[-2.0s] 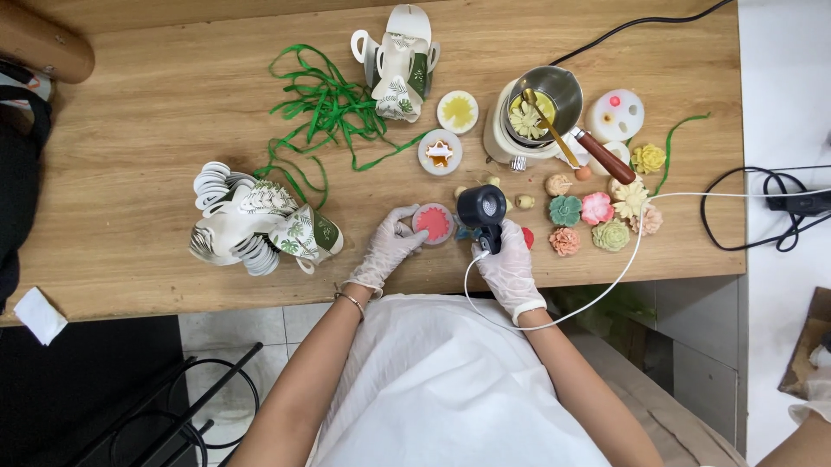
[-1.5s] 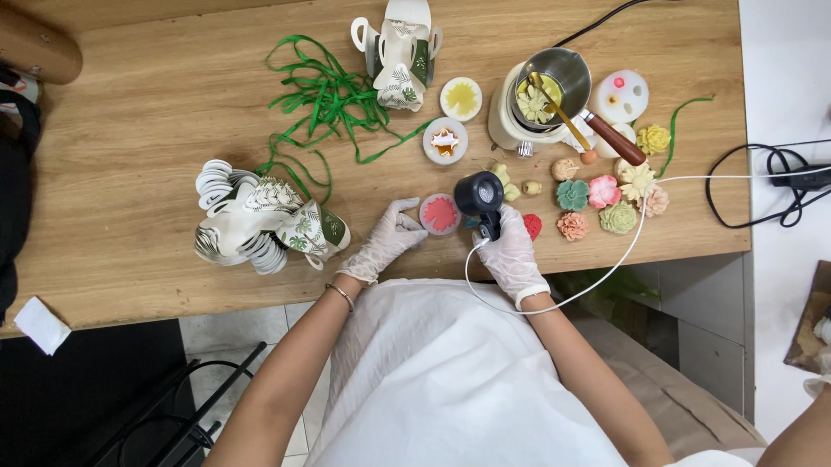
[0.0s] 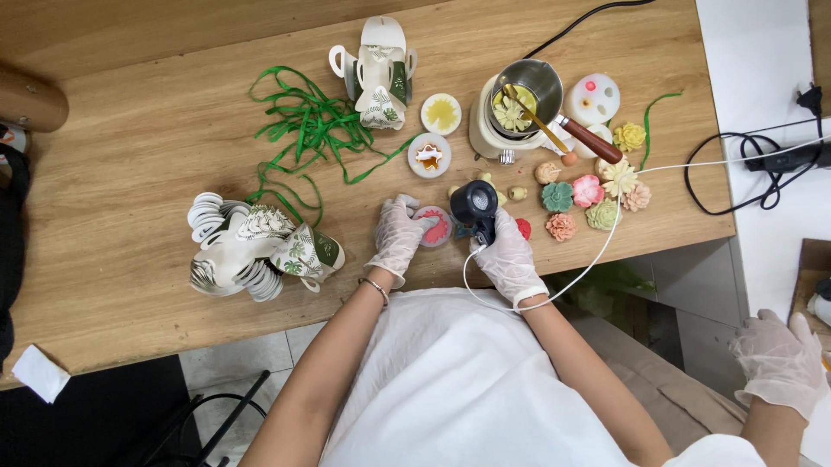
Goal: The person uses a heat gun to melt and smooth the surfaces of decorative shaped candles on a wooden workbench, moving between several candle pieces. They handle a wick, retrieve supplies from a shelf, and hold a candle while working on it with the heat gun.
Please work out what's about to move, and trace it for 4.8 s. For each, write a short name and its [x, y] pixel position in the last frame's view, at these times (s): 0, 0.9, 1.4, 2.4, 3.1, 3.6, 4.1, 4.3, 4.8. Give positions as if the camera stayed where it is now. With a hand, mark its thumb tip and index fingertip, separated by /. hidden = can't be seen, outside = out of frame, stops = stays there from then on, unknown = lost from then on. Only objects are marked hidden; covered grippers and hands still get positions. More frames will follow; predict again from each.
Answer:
black handheld blower with white cord: [476, 211] [458, 217] [450, 224] [461, 213] [443, 223] [443, 221] [455, 214] [443, 220] [454, 215]
left hand: [437, 222]/[415, 207] [439, 255]/[417, 204] [431, 255]/[421, 200] stops
right hand: [473, 238]/[486, 209] [465, 243]/[471, 206] [464, 247]/[464, 208] [467, 241]/[470, 204] [461, 246]/[459, 207] [461, 246]/[461, 208] [466, 241]/[466, 202] [461, 247]/[460, 209] [466, 241]/[467, 203]

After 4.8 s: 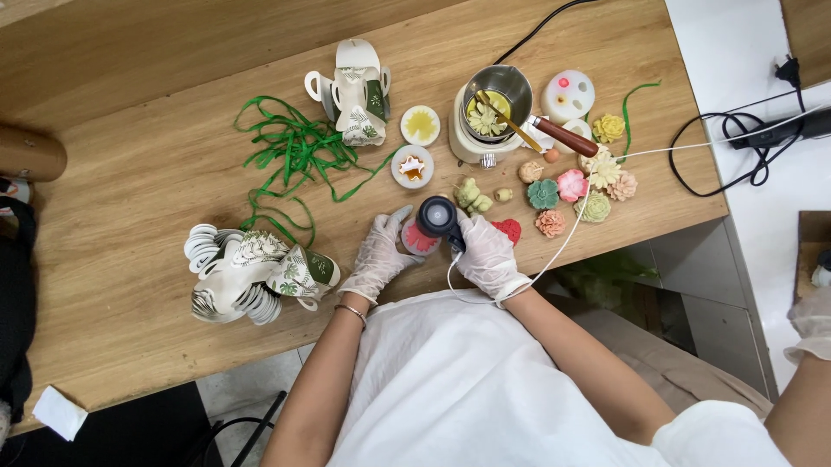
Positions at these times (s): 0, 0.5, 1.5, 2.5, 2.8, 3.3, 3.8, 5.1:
black handheld blower with white cord: [441, 222] [428, 237] [437, 230] [438, 233] [444, 228] [458, 216] [461, 218] [477, 223]
round mold with pink wax: [421, 236] [415, 238] [418, 239] [418, 237] [420, 238] [419, 233] [407, 219] [405, 218]
left hand: [422, 264]/[407, 207] [425, 261]/[407, 208] [420, 262]/[409, 211] [419, 264]/[411, 213] [429, 269]/[409, 210] [433, 259]/[410, 217] [415, 241]/[399, 198] [399, 202]/[419, 194]
right hand: [455, 246]/[452, 210] [449, 255]/[441, 223] [450, 252]/[448, 219] [455, 256]/[453, 219] [458, 252]/[457, 216] [459, 243]/[471, 212] [454, 250]/[465, 217] [456, 251]/[468, 227]

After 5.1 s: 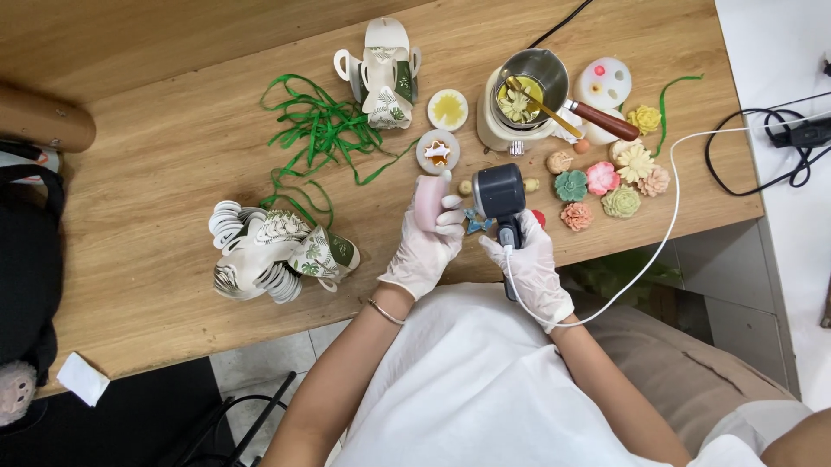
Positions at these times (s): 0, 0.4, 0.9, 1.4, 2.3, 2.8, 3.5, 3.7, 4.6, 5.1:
black handheld blower with white cord: [504, 211] [490, 207] [490, 205] [486, 204] [475, 209] [478, 209] [494, 203] [476, 209] [481, 211] [464, 219]
round mold with pink wax: [430, 204] [430, 203] [431, 211] [428, 211] [426, 210] [428, 210] [406, 195] [411, 199] [435, 213] [420, 220]
left hand: [424, 187]/[446, 180] [434, 194]/[446, 183] [435, 197]/[452, 187] [422, 198]/[446, 187] [422, 196]/[448, 189] [424, 197]/[448, 190] [394, 176]/[405, 177] [402, 183]/[398, 180] [415, 190]/[431, 188] [405, 200]/[416, 195]
right hand: [481, 240]/[494, 216] [471, 241]/[486, 217] [472, 239]/[488, 218] [470, 239]/[487, 206] [465, 240]/[480, 207] [467, 239]/[481, 206] [474, 236]/[490, 204] [468, 239]/[479, 206] [471, 243]/[487, 211] [451, 252]/[468, 221]

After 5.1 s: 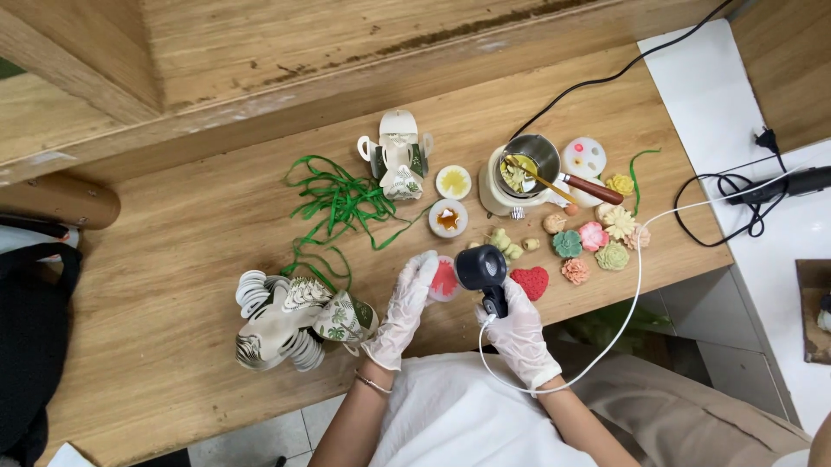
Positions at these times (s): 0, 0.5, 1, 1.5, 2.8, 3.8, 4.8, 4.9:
black handheld blower with white cord: [486, 276] [467, 279] [471, 266] [484, 266] [461, 280] [507, 273] [486, 287] [491, 281]
round mold with pink wax: [443, 279] [424, 277] [435, 275] [439, 272] [433, 279] [448, 281] [450, 290] [451, 291]
left hand: [429, 261]/[436, 256] [413, 260]/[419, 255] [415, 256]/[429, 254] [405, 253]/[432, 249] [411, 255]/[435, 254] [433, 264]/[436, 251] [428, 263]/[447, 259] [427, 263]/[447, 262]
right hand: [477, 307]/[489, 278] [457, 310]/[477, 280] [463, 301]/[479, 264] [482, 293]/[492, 255] [471, 301]/[469, 263] [498, 299]/[508, 263] [489, 310]/[494, 272] [490, 306]/[497, 269]

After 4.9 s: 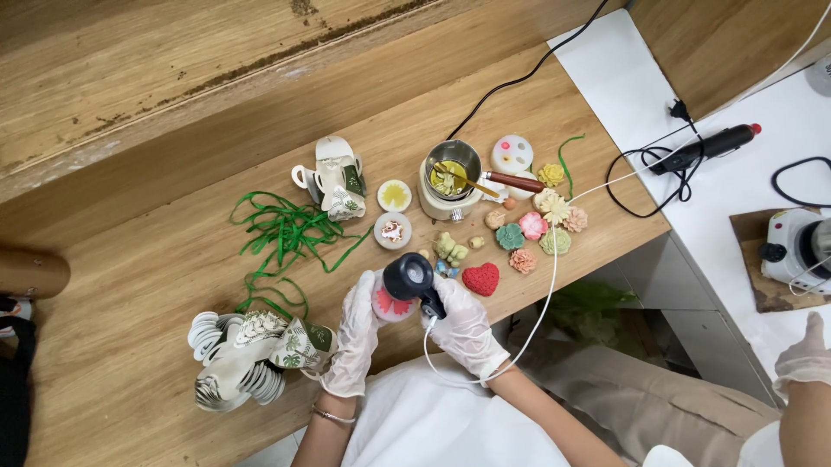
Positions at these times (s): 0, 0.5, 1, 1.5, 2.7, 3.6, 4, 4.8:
black handheld blower with white cord: [415, 283] [413, 278] [415, 277] [436, 279] [409, 277] stops
white round multi-cavity mold: [512, 154] [512, 154] [512, 154] [512, 154] [512, 154] [512, 154] [512, 154] [541, 105]
left hand: [365, 277]/[388, 273] [375, 283]/[386, 278] [384, 279]/[388, 274] [373, 275]/[386, 269] [370, 281]/[371, 274] [364, 281]/[353, 264] [389, 256]/[380, 244] [490, 196]/[474, 178]
right hand: [426, 307]/[425, 271] [423, 306]/[421, 271] [423, 306]/[424, 270] [439, 308]/[446, 274] [413, 302]/[423, 282] [521, 294]/[519, 301] [554, 119]/[556, 121] [558, 102]/[560, 100]

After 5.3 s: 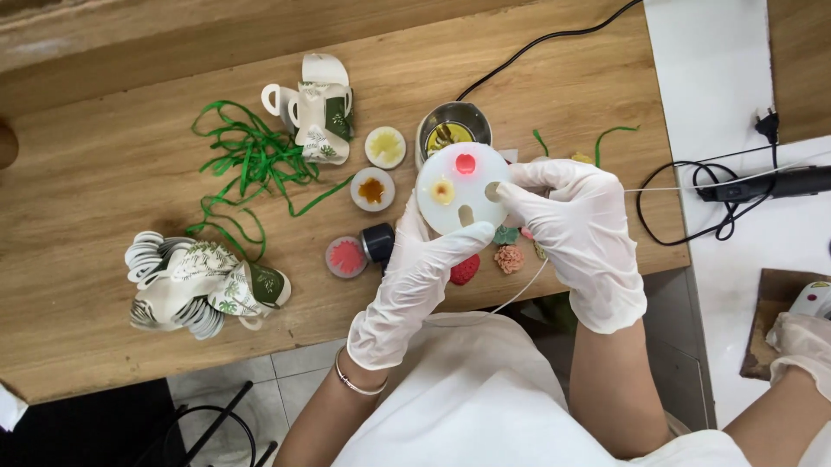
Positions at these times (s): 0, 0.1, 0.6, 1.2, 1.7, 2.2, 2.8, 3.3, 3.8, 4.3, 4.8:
white round multi-cavity mold: [464, 189] [449, 194] [450, 224] [429, 216] [407, 224] [392, 245] [385, 243] [380, 247] [390, 253] [372, 240] [371, 235]
left hand: [485, 228]/[464, 171] [473, 231]/[452, 176] [475, 258]/[452, 213] [452, 249]/[428, 206] [429, 254]/[404, 202] [406, 274]/[396, 228] [395, 275]/[389, 227] [392, 279]/[379, 232] [403, 285]/[391, 234] [381, 273]/[371, 222] [387, 268]/[374, 218]
right hand: [501, 187]/[502, 178] [491, 194]/[488, 181] [480, 227]/[486, 218] [488, 228]/[464, 207] [458, 247]/[435, 235] [424, 256]/[430, 251] [420, 280]/[408, 239] [482, 290]/[492, 285] [441, 271]/[422, 263] [429, 234]/[428, 238] [408, 263]/[395, 249]

